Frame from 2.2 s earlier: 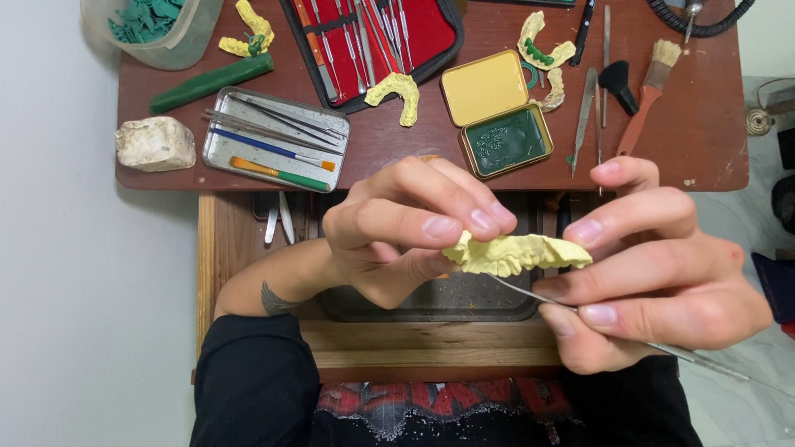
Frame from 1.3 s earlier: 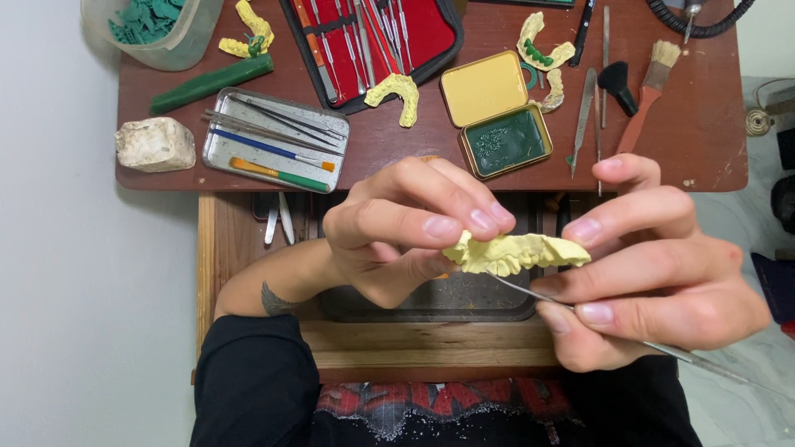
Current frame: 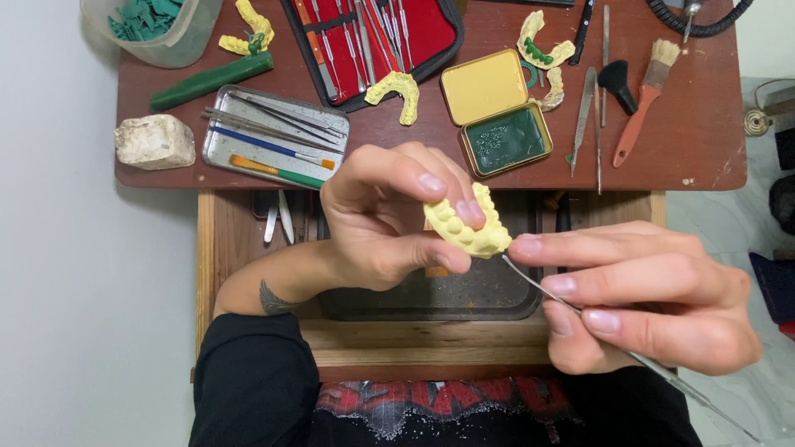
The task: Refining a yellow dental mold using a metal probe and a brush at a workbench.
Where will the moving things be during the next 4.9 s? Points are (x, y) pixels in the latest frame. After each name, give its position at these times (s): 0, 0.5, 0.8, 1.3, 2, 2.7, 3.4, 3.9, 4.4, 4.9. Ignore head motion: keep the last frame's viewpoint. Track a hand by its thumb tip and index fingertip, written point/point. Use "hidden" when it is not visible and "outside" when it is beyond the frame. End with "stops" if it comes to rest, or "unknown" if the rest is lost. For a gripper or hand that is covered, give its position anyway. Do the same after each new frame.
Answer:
double-ended metal probe: (627, 348) (626, 344) (618, 339) (624, 338) (614, 335) (625, 339) (640, 335) stops
left hand: (464, 270)/(429, 192) (464, 274)/(424, 201) (467, 271)/(424, 208) (465, 268)/(421, 203) (471, 266)/(424, 202) (470, 270)/(427, 205) (470, 264)/(428, 197) stops
right hand: (553, 310)/(596, 319) (545, 309)/(585, 308) (538, 290)/(579, 304) (550, 293)/(583, 301) (540, 293)/(578, 296) (536, 293)/(580, 303) (552, 286)/(593, 298) (543, 290)/(585, 299) stops

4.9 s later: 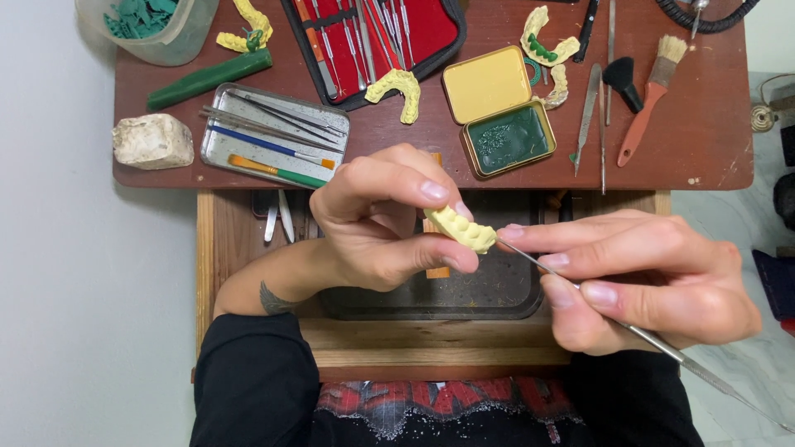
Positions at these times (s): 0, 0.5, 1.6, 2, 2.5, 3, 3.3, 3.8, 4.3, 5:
double-ended metal probe: (643, 333) (644, 334) (642, 333) (638, 337) (647, 338) (635, 340) (631, 343) (632, 344) (622, 347) (634, 351)
left hand: (469, 266)/(433, 197) (473, 264)/(439, 192) (474, 257)/(442, 188) (477, 255)/(446, 187) (474, 257)/(447, 184) (479, 253)/(448, 185) (475, 253)/(448, 183) (470, 259)/(448, 187) (471, 261)/(450, 189) (474, 271)/(442, 200)
right hand: (550, 290)/(590, 295) (550, 290)/(588, 295) (543, 289)/(582, 293) (531, 279)/(578, 292) (543, 286)/(585, 296) (533, 290)/(574, 298) (534, 296)/(578, 300) (543, 305)/(583, 305) (528, 297)/(581, 312) (549, 314)/(590, 314)

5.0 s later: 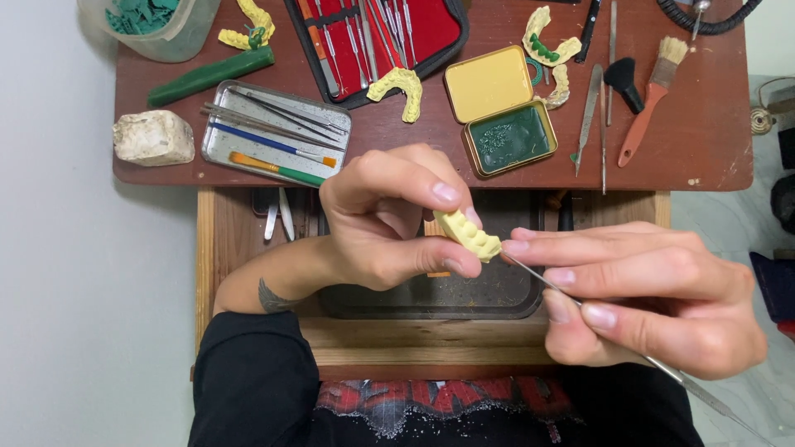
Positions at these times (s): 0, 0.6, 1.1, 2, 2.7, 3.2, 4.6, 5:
yellow dental mold: (468, 235) (471, 237) (513, 216) (525, 235) (521, 235) (524, 234) (509, 225) (539, 415)
double-ended metal probe: (634, 349) (622, 338) (650, 306) (645, 325) (638, 327) (641, 325) (675, 325) (729, 362)
left hand: (475, 270)/(445, 198) (477, 272)/(443, 210) (471, 233)/(473, 186) (471, 233)/(486, 186) (470, 229)/(482, 186) (469, 231)/(485, 188) (461, 231)/(472, 162) (473, 445)/(472, 427)
right hand: (549, 313)/(590, 313) (546, 296)/(591, 305) (589, 291)/(638, 290) (561, 291)/(600, 303) (553, 292)/(592, 309) (553, 286)/(587, 304) (623, 295)/(645, 312) (714, 367)/(728, 374)

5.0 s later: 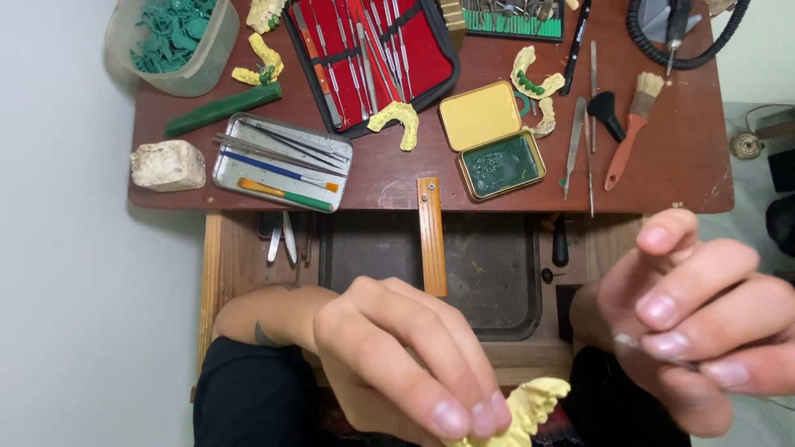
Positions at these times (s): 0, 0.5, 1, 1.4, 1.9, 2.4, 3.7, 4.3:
yellow dental mold: (522, 412) (471, 176) (467, 194) (480, 177) (483, 190) (487, 224) (503, 221) (497, 215)
double-ended metal probe: (702, 369) (674, 100) (738, 92) (646, 261) (655, 283) (665, 229) (654, 263) (630, 263)
small black dusting brush: (606, 114) (606, 112) (637, 52) (546, 178) (552, 198) (586, 147) (588, 109) (588, 109)
left hand: (463, 443)/(461, 423) (462, 196)/(436, 147) (450, 210)/(429, 164) (485, 204)/(456, 167) (493, 233)/(466, 203) (459, 249)/(443, 207) (467, 222)/(459, 211) (459, 209)/(456, 205)
right hand: (689, 374)/(702, 380) (626, 109)/(679, 99) (630, 68)/(705, 61) (532, 171)/(622, 227) (533, 192)/(626, 253) (568, 136)/(657, 193) (537, 222)/(619, 240) (523, 206)/(597, 245)

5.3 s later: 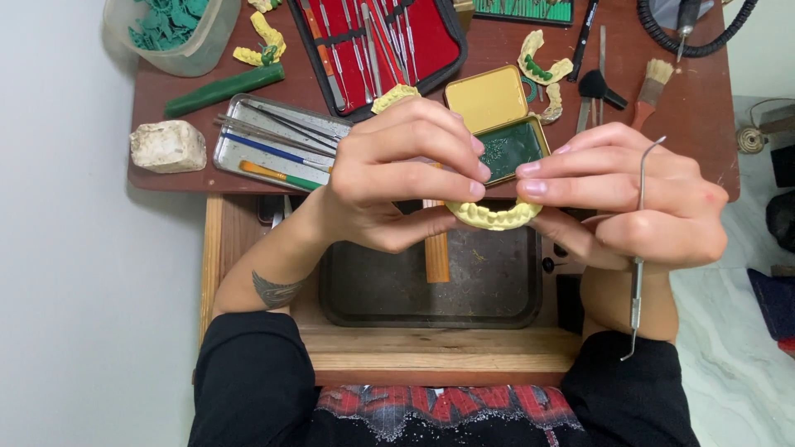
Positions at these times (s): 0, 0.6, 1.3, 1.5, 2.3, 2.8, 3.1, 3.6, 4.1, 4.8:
yellow dental mold: (494, 216) (491, 229) (487, 244) (484, 249) (490, 248) (486, 252) (484, 259) (494, 367) (503, 214) (396, 127)
double-ended metal probe: (638, 251) (623, 252) (620, 265) (616, 267) (635, 286) (627, 284) (626, 285) (696, 357) (638, 271) (619, 179)
left hand: (468, 213)/(480, 191) (467, 240)/(478, 214) (468, 261)/(477, 226) (473, 269)/(478, 234) (468, 259)/(479, 214) (473, 275)/(475, 229) (467, 278)/(477, 234) (471, 340)/(474, 338) (462, 213)/(474, 172) (367, 127)/(370, 127)
right hand: (525, 208)/(604, 235) (513, 219)/(580, 234) (504, 232)/(591, 251) (508, 239)/(582, 250) (513, 266)/(591, 273) (515, 266)/(575, 272) (517, 266)/(576, 275) (571, 382)/(619, 383) (509, 235)/(592, 251) (608, 79)/(617, 64)

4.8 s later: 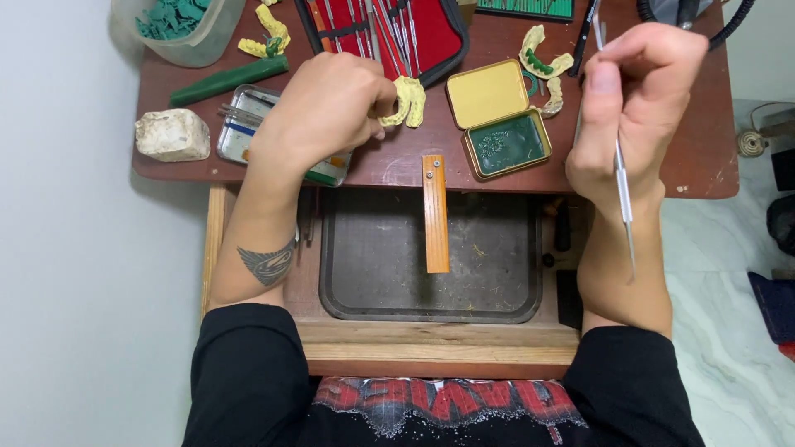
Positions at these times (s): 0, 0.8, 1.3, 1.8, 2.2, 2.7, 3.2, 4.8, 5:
yellow dental mold: (397, 109) (379, 124) stops
double-ended metal probe: (619, 161) (585, 22) (407, 23) (399, 34) (381, 57) stops
yellow dental mold: (412, 94) (412, 94) (400, 92) (408, 91) (481, 182) (484, 202) (479, 227) (331, 49) (328, 27)
left hand: (368, 121)/(372, 120) (381, 86)/(381, 58) (384, 85)/(385, 77) (413, 85)/(413, 83) (461, 188)/(462, 176) (461, 213)/(462, 195) (436, 233)/(451, 241) (341, 95)/outside (335, 71)/outside
right hand: (608, 66)/(617, 51) (564, 19)/(581, 57) (443, 27)/(401, 16) (518, 56)/(495, 3) (501, 186)/(510, 154) (493, 227)/(510, 186) (489, 241)/(507, 213) (461, 30)/(482, 15) (419, 43)/(427, 38)

